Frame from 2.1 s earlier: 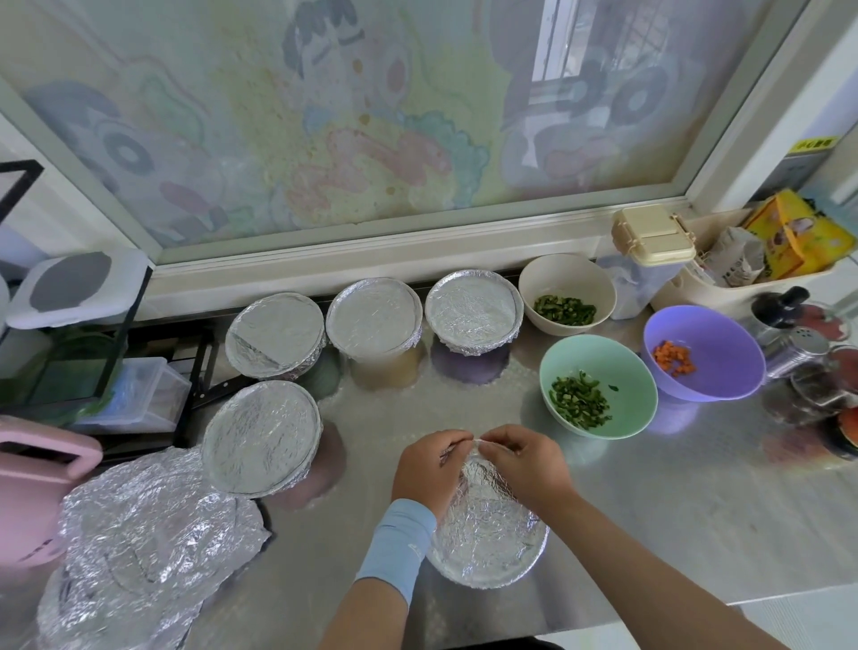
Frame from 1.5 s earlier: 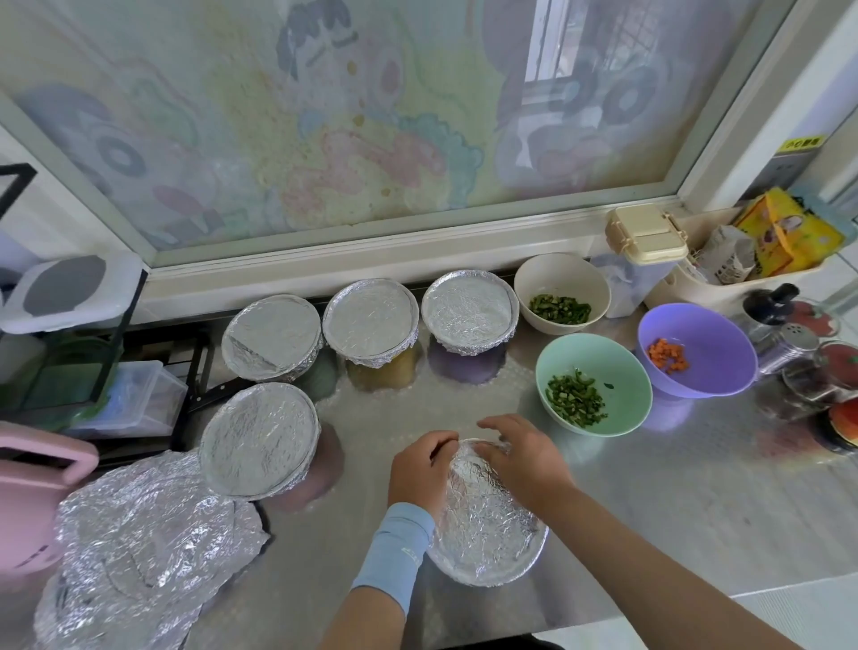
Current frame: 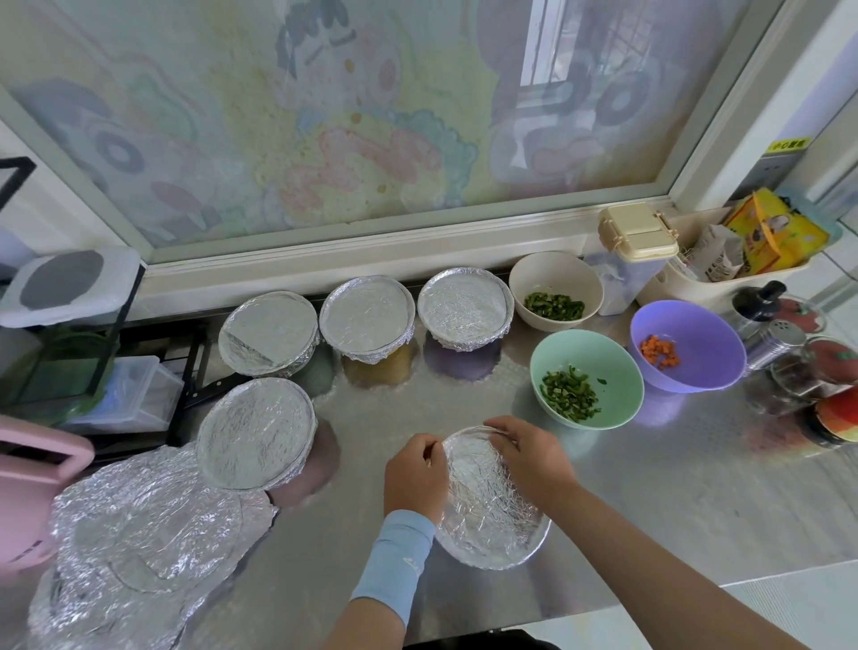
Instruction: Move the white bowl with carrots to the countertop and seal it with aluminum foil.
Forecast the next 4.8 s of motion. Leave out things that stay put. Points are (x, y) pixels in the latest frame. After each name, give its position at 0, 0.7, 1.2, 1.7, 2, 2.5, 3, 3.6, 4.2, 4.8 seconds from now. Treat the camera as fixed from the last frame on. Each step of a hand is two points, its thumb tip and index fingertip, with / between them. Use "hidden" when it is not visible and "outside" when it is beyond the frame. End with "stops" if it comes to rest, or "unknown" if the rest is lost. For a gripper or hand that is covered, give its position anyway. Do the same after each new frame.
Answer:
foil-covered white bowl: (488, 499) (490, 503) (490, 508) (488, 508) (491, 507) (492, 511) (492, 513) (507, 487) (506, 490) (485, 480)
left hand: (431, 449)/(445, 439) (465, 429)/(473, 430) (468, 430)/(475, 437) (446, 440)/(462, 437) (468, 430)/(481, 414) (477, 432)/(491, 426) (475, 432)/(487, 430) (454, 449)/(448, 413) (475, 439)/(475, 410) (456, 421)/(461, 405)
right hand: (492, 434)/(485, 424) (485, 431)/(476, 431) (481, 433)/(475, 436) (487, 434)/(480, 416) (511, 444)/(499, 438) (502, 439)/(491, 434) (500, 439)/(491, 437) (537, 430)/(529, 416) (546, 445)/(541, 429) (527, 444)/(519, 429)

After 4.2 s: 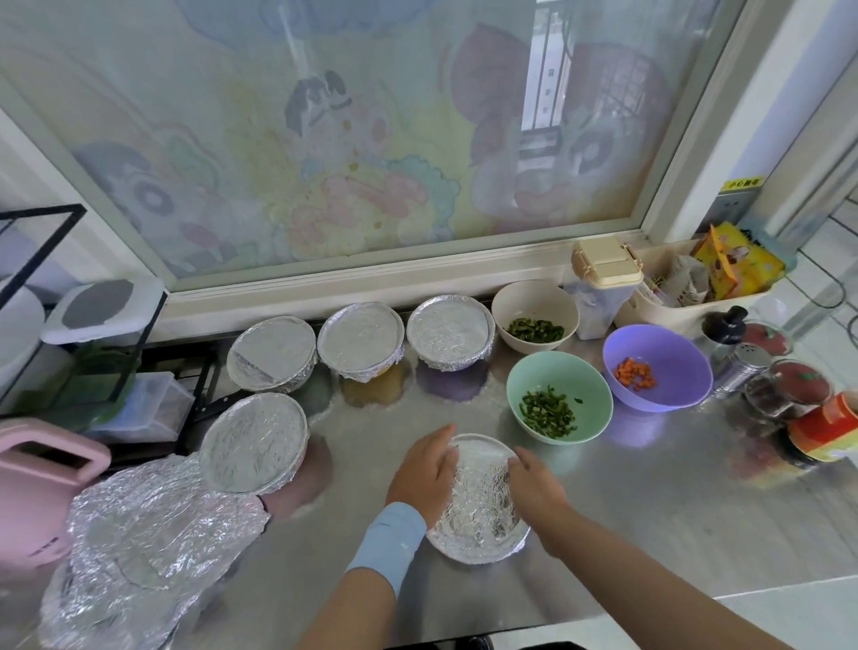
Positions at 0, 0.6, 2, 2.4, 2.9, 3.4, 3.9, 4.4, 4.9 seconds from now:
foil-covered white bowl: (479, 499) (461, 492) (443, 476) (432, 473) (432, 478) (428, 485) (423, 487) (390, 438) (376, 424)
left hand: (449, 450)/(452, 424) (433, 433)/(440, 419) (359, 459)/(369, 453) (371, 451)/(375, 451) (410, 434)/(412, 407) (363, 481)/(360, 474) (341, 483)/(348, 479) (330, 434)/(342, 444) (338, 399)/(330, 379)
right hand: (515, 456)/(514, 443) (498, 455)/(493, 442) (505, 490)/(502, 476) (486, 479)/(477, 471) (441, 443)/(423, 405) (445, 440)/(429, 418) (455, 455)/(462, 426) (410, 437)/(420, 416) (420, 415)/(433, 392)

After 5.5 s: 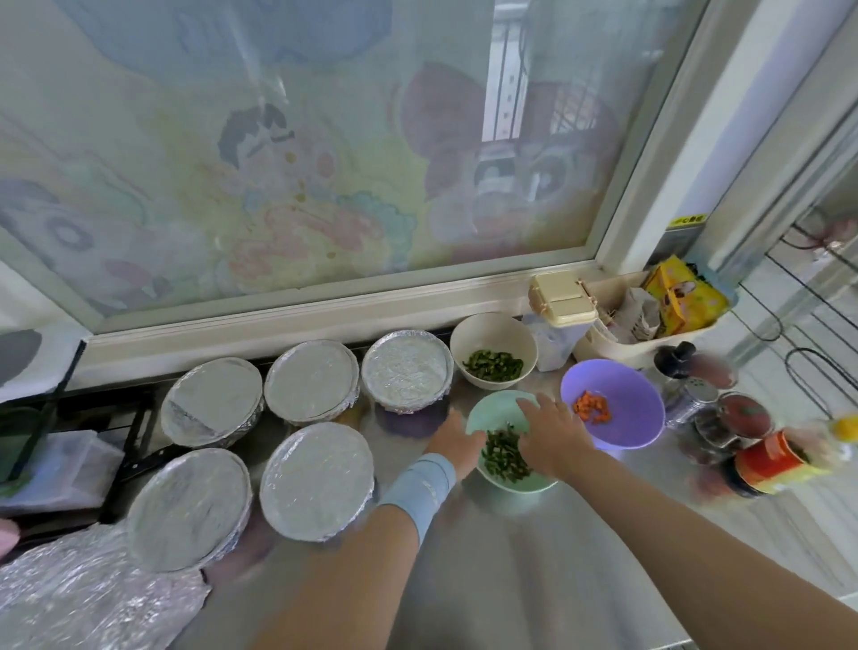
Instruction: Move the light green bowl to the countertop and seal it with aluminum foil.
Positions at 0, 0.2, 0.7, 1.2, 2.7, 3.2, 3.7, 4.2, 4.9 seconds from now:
light green bowl of chopped greens: (509, 442) (514, 442) (476, 508) (457, 565) stops
cream bowl of chopped greens: (493, 351) (493, 351) (493, 351) (493, 351) (535, 486) stops
foil-covered purple bowl: (408, 371) (408, 371) (408, 371) (408, 371) (408, 371) (408, 371) (418, 367) (484, 354) (493, 353)
left hand: (483, 433)/(467, 421) (490, 433)/(479, 415) (457, 458)/(451, 437) (448, 449)/(448, 464) (506, 452)/(493, 436) (400, 389)/(390, 385) (399, 382)/(395, 393) (463, 367)/(463, 375) (301, 428)/(298, 418)
right hand: (529, 433)/(523, 398) (541, 429)/(530, 388) (513, 457)/(494, 445) (487, 465)/(484, 467) (567, 474)/(566, 436) (482, 390)/(474, 368) (438, 375)/(431, 365) (499, 368)/(498, 353) (363, 434)/(360, 420)

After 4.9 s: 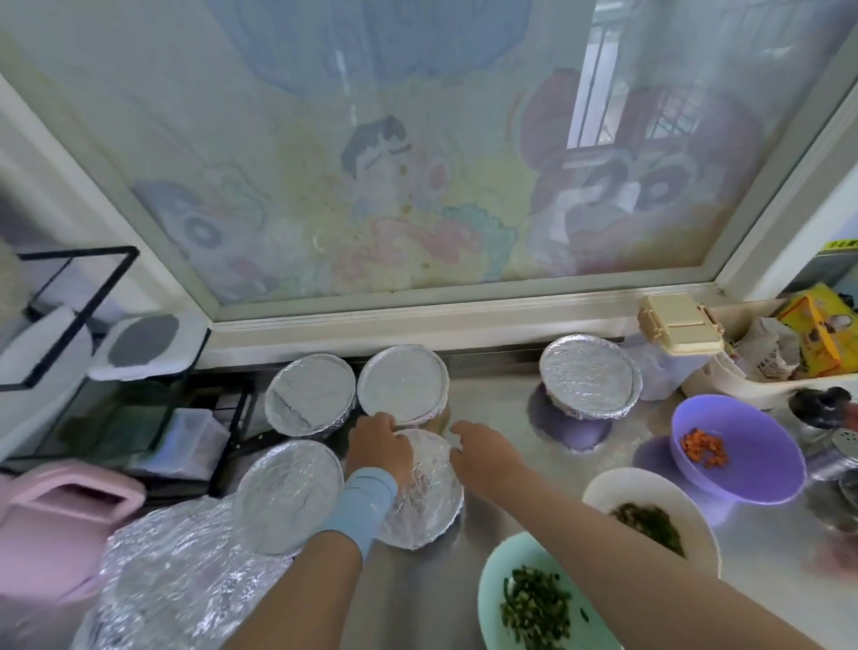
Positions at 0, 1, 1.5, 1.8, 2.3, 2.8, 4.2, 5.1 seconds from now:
foil-covered white bowl: (418, 489) (491, 466) (500, 417) (498, 407) (499, 392) (496, 383) stops
light green bowl of chopped greens: (540, 600) (540, 600) (540, 600) (540, 600) (540, 600) (540, 600) (436, 540) (427, 554)
left hand: (396, 433)/(392, 422) (448, 453)/(439, 444) (469, 427)/(464, 429) (468, 421)/(464, 422) (476, 407)/(474, 409) (485, 435)/(485, 446) (380, 481)/(376, 449) (142, 612)/(133, 600)
right hand: (456, 447)/(451, 431) (545, 468)/(542, 473) (540, 433)/(538, 428) (545, 414)/(544, 417) (542, 417)/(536, 422) (525, 449)/(521, 456) (412, 481)/(408, 449) (174, 636)/(162, 610)

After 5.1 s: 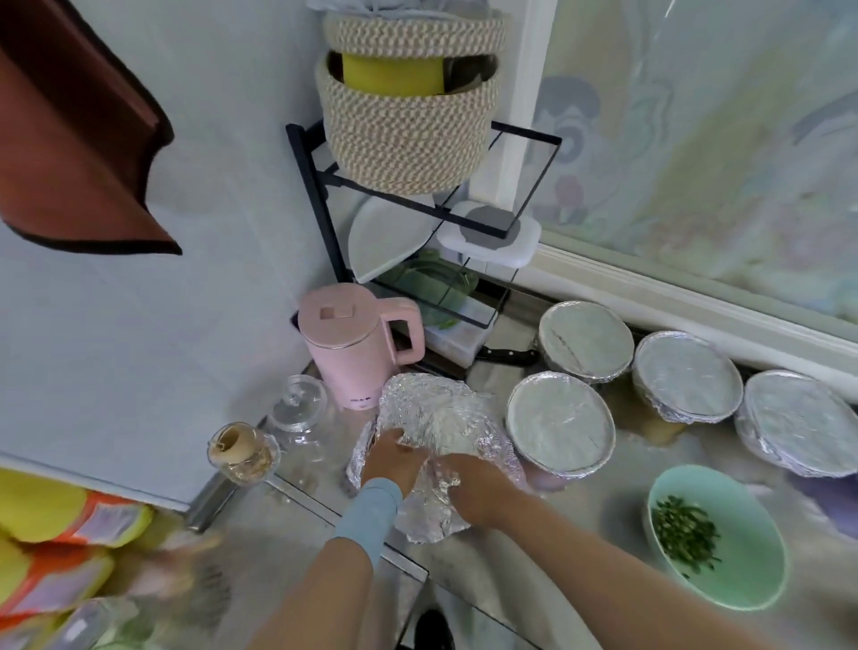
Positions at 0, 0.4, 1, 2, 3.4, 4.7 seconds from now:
crinkled aluminum foil sheet: (444, 436) (465, 417) (638, 413) (733, 514) (693, 552) (693, 546)
left hand: (429, 448)/(410, 433) (460, 402)/(462, 404) (630, 374)/(605, 396) (689, 499)/(697, 476) (726, 529)/(712, 482) (732, 610)/(712, 483)
right hand: (456, 483)/(437, 455) (477, 415)/(474, 393) (727, 414)/(729, 418) (832, 568)/(831, 558) (748, 537)/(774, 503) (718, 574)/(747, 519)

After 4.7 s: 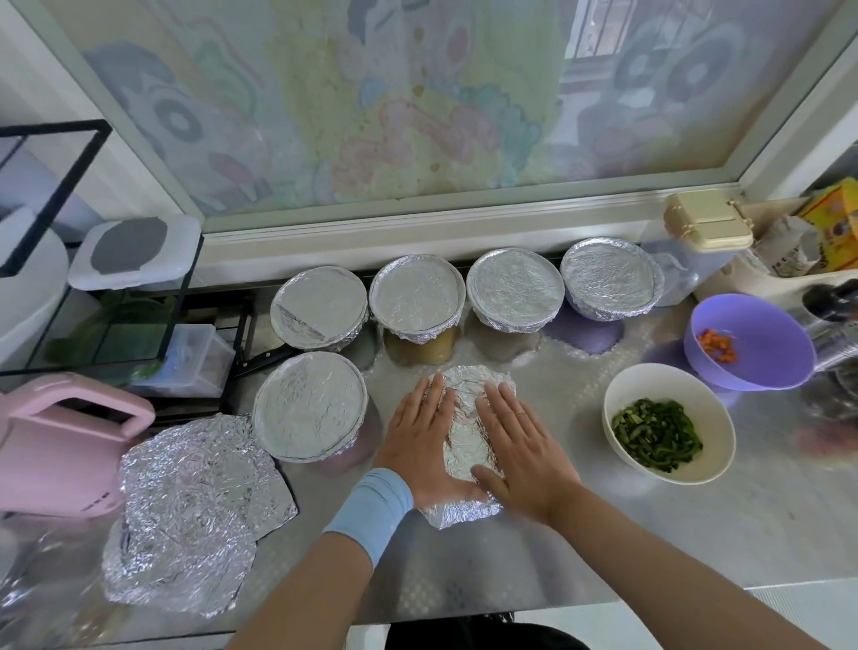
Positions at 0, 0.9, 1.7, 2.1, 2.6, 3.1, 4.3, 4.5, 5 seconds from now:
light green bowl of chopped greens: (463, 449) (463, 449) (460, 445) (461, 446) (463, 444) (468, 445) (481, 448) (479, 449) (473, 447)
crinkled aluminum foil sheet: (463, 446) (462, 437) (461, 450) (463, 452) (466, 455) (470, 456) (480, 456) (478, 458) (471, 454)
left hand: (487, 489)/(449, 386) (468, 416)/(443, 369) (422, 394)/(429, 384) (423, 389)/(430, 408) (450, 381)/(456, 371) (447, 380)/(453, 378) (456, 384)/(462, 374) (483, 388)/(490, 377) (455, 380)/(459, 409)
right hand: (471, 465)/(483, 401) (475, 409)/(484, 377) (480, 408)/(476, 379) (476, 398)/(464, 370) (476, 398)/(465, 377) (470, 380)/(463, 375) (513, 401)/(512, 382) (507, 411)/(506, 393) (502, 402)/(495, 393)

